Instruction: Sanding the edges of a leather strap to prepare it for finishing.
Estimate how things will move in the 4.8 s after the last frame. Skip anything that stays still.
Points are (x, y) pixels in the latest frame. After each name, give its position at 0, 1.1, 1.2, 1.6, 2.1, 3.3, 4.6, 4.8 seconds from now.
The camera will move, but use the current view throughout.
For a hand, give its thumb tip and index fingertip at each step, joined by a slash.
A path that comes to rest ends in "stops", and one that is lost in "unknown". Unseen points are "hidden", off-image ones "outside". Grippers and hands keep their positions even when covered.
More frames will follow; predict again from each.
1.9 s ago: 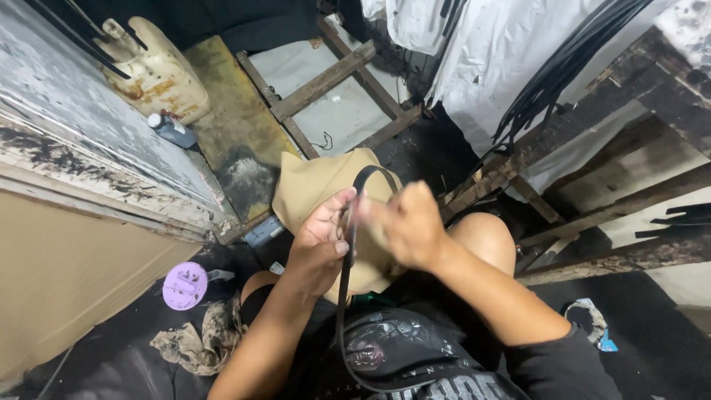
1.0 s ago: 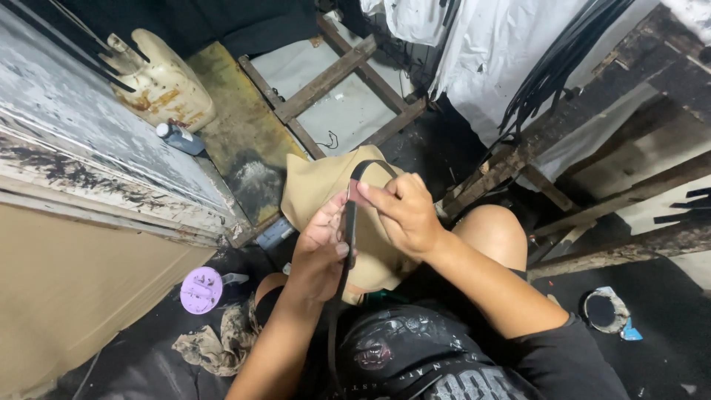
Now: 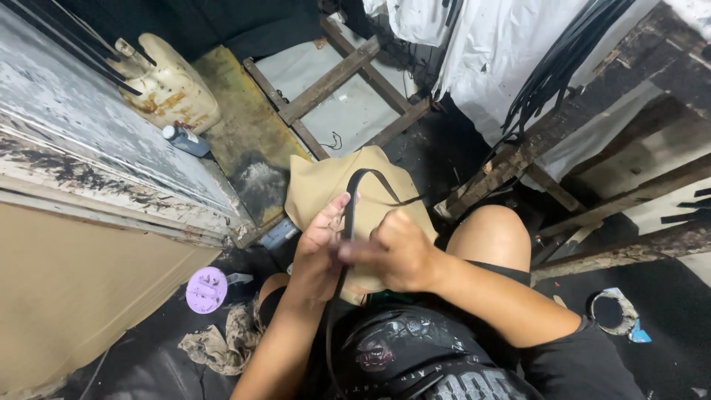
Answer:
black leather strap: (342, 270) (346, 261) (338, 274) (339, 261) (335, 270) (337, 263) (344, 253) (339, 264)
reddish sandpaper strip: (345, 252) (354, 199) (340, 251) (353, 209) (341, 245) (335, 236) (346, 200) (341, 239)
right hand: (354, 252)/(348, 246) (375, 206)/(351, 193) (367, 250)/(340, 248) (372, 228)/(352, 225) (361, 248)/(343, 242) (351, 215)/(345, 211) (347, 224)/(354, 219) (344, 234)/(366, 232)

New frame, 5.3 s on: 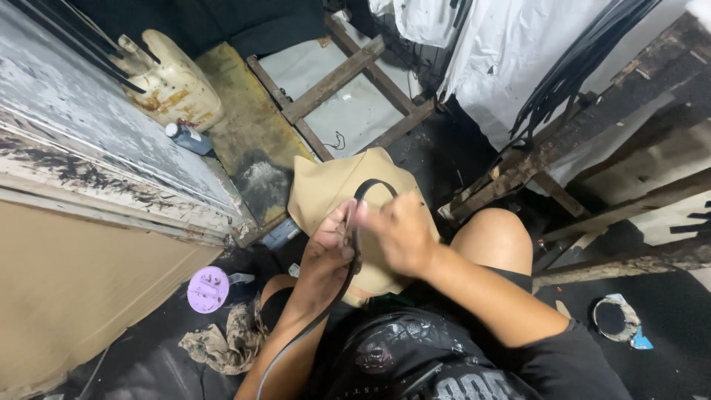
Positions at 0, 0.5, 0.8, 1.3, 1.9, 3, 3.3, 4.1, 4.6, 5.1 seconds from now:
black leather strap: (354, 262) (357, 265) (360, 261) (357, 269) (362, 265) (354, 282) (365, 274) (359, 279) stops
reddish sandpaper strip: (355, 214) (359, 203) (367, 196) (359, 233) (370, 197) (354, 249) (371, 201) (366, 201) (351, 245) (352, 229)
left hand: (353, 250)/(351, 199) (354, 237)/(351, 206) (361, 249)/(358, 199) (357, 259)/(356, 207) (356, 241)/(360, 213) (355, 265)/(356, 208) (360, 252)/(363, 216) (357, 266)/(355, 208) (356, 264)/(352, 205) (359, 247)/(353, 203)
right hand: (375, 223)/(353, 211) (381, 212)/(361, 200) (385, 205)/(369, 190) (384, 232)/(355, 223) (392, 206)/(371, 193) (374, 256)/(348, 245) (390, 211)/(372, 195) (386, 213)/(365, 196) (378, 242)/(350, 237) (380, 235)/(353, 223)

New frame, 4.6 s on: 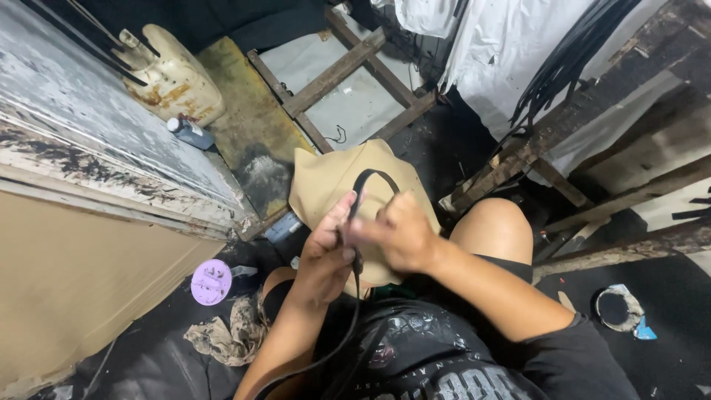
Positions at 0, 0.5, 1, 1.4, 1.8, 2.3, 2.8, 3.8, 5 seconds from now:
reddish sandpaper strip: (350, 231) (351, 216) (355, 206) (369, 183) (355, 224) (386, 182) (378, 171) (342, 253) (339, 229)
left hand: (355, 251)/(351, 193) (358, 234)/(353, 191) (358, 250)/(355, 195) (356, 226)/(354, 190) (354, 232)/(354, 188) (349, 227)/(338, 204) (354, 237)/(339, 219) (348, 226)/(347, 176) (343, 241)/(345, 186)
right hand: (377, 229)/(349, 224) (379, 222)/(351, 210) (385, 205)/(360, 197) (395, 190)/(373, 174) (354, 210)/(365, 210) (385, 194)/(377, 173) (381, 188)/(372, 166) (371, 259)/(344, 251) (378, 217)/(348, 207)

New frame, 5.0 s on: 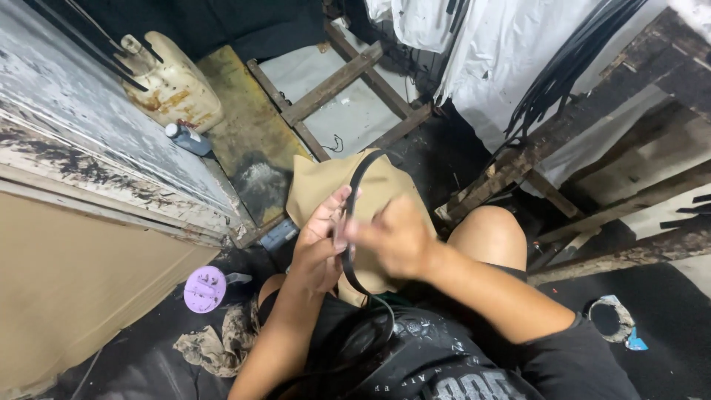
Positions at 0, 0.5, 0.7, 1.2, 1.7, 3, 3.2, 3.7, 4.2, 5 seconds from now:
black leather strap: (349, 272) (359, 266) (351, 268) (353, 274) (358, 276) (356, 280) (368, 271) (354, 276) stops
reddish sandpaper strip: (343, 231) (351, 203) (343, 240) (361, 196) (360, 215) (356, 227) (358, 212) (346, 242) (363, 195) (363, 196)
left hand: (346, 243)/(348, 190) (349, 228)/(350, 201) (357, 229)/(349, 183) (350, 246)/(351, 198) (356, 255)/(354, 206) (351, 260)/(350, 207) (344, 236)/(347, 217) (352, 242)/(349, 199) (353, 258)/(352, 209) (360, 251)/(357, 203)
right hand: (381, 220)/(352, 209) (379, 208)/(356, 196) (375, 236)/(345, 234) (370, 240)/(346, 240) (383, 223)/(358, 215) (381, 230)/(358, 222) (382, 219)/(360, 206) (377, 245)/(344, 233) (383, 206)/(363, 189) (383, 202)/(365, 188)

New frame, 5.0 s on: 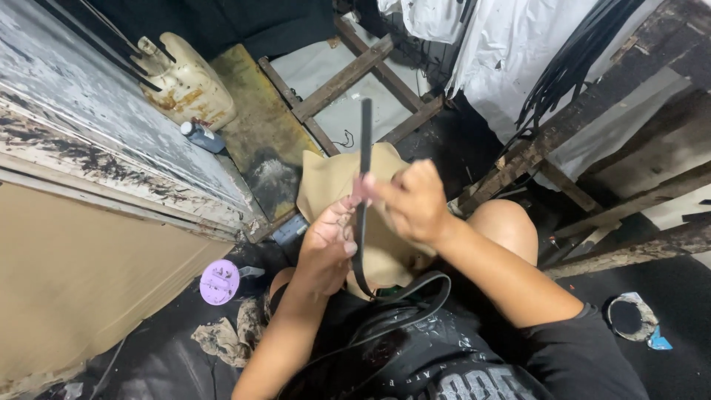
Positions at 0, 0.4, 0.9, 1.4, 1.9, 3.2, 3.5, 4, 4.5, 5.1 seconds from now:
reddish sandpaper strip: (363, 189) (361, 194) (353, 231) (353, 218) (349, 230) (369, 187) (371, 185) (356, 226) (366, 210) (389, 157)
left hand: (362, 244)/(360, 196) (360, 244)/(359, 197) (357, 253)/(358, 205) (356, 243)/(355, 198) (355, 248)/(357, 199) (357, 247)/(364, 204) (356, 250)/(363, 203) (355, 254)/(361, 209) (359, 261)/(364, 219) (357, 247)/(362, 217)
right hand: (383, 194)/(365, 180) (375, 222)/(349, 215) (383, 223)/(355, 214) (386, 222)/(354, 213) (383, 241)/(349, 226) (396, 194)/(372, 178) (397, 192)/(374, 175) (387, 225)/(360, 222) (391, 217)/(372, 204) (407, 169)/(393, 148)

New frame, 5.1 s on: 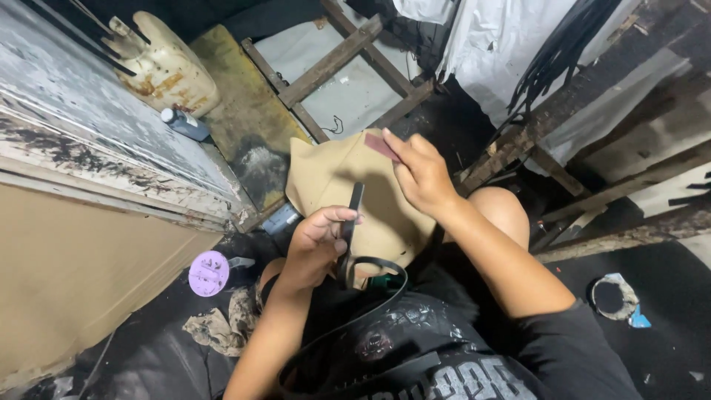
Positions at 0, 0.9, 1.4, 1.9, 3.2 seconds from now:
black leather strap: (349, 264) (348, 252) (345, 251) (336, 252) (326, 225)
reddish sandpaper strip: (380, 146) (376, 166) (372, 203) stops
tan leather-covered work stool: (364, 202) (364, 202) (364, 202) (364, 202) (374, 177)
left hand: (348, 240)/(352, 210) (303, 217)/(291, 187) (271, 222)/(261, 207) (269, 239)/(261, 228) (305, 237)/(298, 228)
right hand: (398, 159)/(384, 137) (390, 176)/(369, 159) (368, 207)/(367, 193) (379, 184)/(422, 165) (423, 155)/(422, 162)

